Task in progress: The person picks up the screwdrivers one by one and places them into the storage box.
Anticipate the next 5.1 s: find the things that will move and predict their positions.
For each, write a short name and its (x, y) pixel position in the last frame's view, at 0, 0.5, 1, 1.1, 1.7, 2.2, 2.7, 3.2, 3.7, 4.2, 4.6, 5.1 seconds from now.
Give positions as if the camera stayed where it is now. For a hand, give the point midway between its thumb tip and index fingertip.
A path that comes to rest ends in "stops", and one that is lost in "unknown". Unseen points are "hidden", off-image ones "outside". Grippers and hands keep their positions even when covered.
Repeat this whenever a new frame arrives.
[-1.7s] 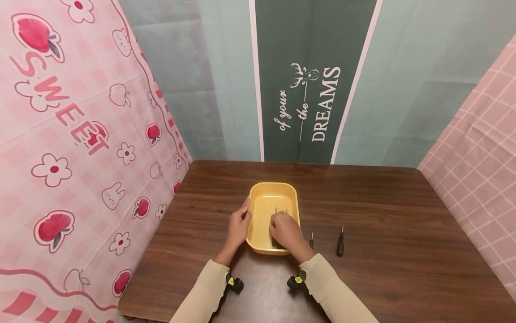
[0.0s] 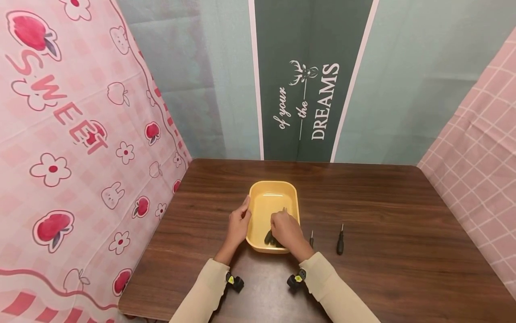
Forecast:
right hand: (280, 227) (279, 228) (274, 227) (273, 227) (270, 224) (270, 222) (282, 219) (294, 215) (305, 218) (320, 218) (325, 223) (336, 227)

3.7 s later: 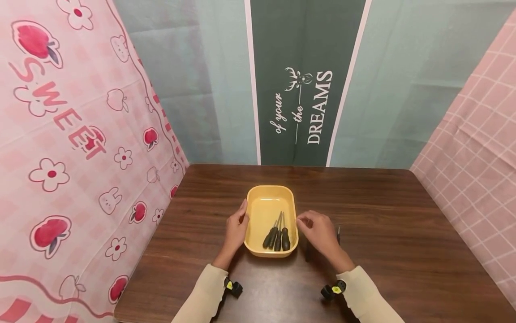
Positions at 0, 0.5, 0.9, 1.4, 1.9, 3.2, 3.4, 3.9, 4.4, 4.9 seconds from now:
right hand: (302, 222) (317, 222) (322, 227) (333, 230) (338, 232) (347, 239) stops

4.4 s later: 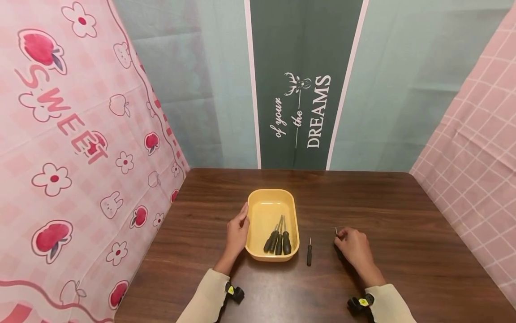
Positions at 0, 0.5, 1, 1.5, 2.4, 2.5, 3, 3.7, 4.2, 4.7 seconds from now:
black-handled screwdriver: (339, 244) (339, 243) (339, 243) (339, 243) (339, 243) (339, 243) (333, 238) (327, 233) (322, 231) (318, 229)
right hand: (346, 242) (346, 243) (346, 243) (346, 244) (347, 243) (347, 242) (341, 236) (335, 230) (329, 228) (324, 225)

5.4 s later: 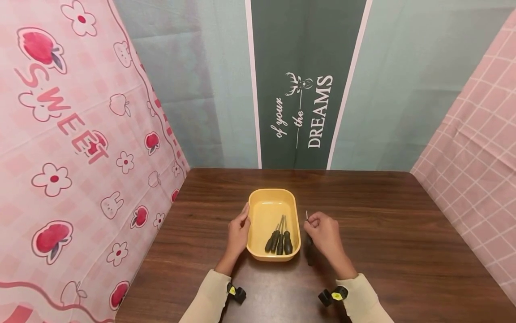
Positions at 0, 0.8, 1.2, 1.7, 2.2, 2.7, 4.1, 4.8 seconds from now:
black-handled screwdriver: (308, 229) (295, 231) (290, 231) (283, 231) (278, 231) (274, 231) (269, 233) (269, 234)
right hand: (314, 226) (299, 226) (294, 227) (288, 227) (283, 228) (278, 227) (273, 229) (274, 230)

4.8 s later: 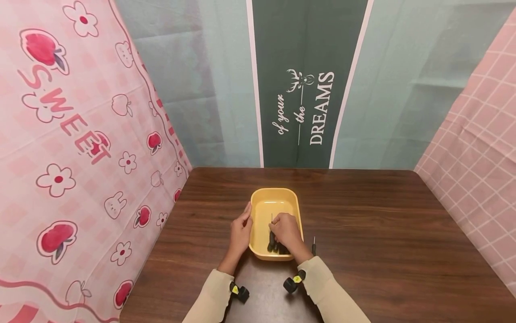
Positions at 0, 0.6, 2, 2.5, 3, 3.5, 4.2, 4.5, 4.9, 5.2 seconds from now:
right hand: (277, 228) (278, 229) (277, 234) (276, 233) (275, 229) (287, 226) (299, 228) (304, 231) (308, 235) (309, 237)

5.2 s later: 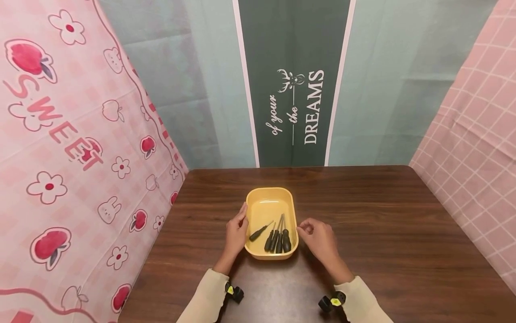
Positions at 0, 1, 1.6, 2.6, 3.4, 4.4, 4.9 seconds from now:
right hand: (304, 232) (311, 247) (311, 247) (313, 247) (314, 247) (315, 243) (315, 239)

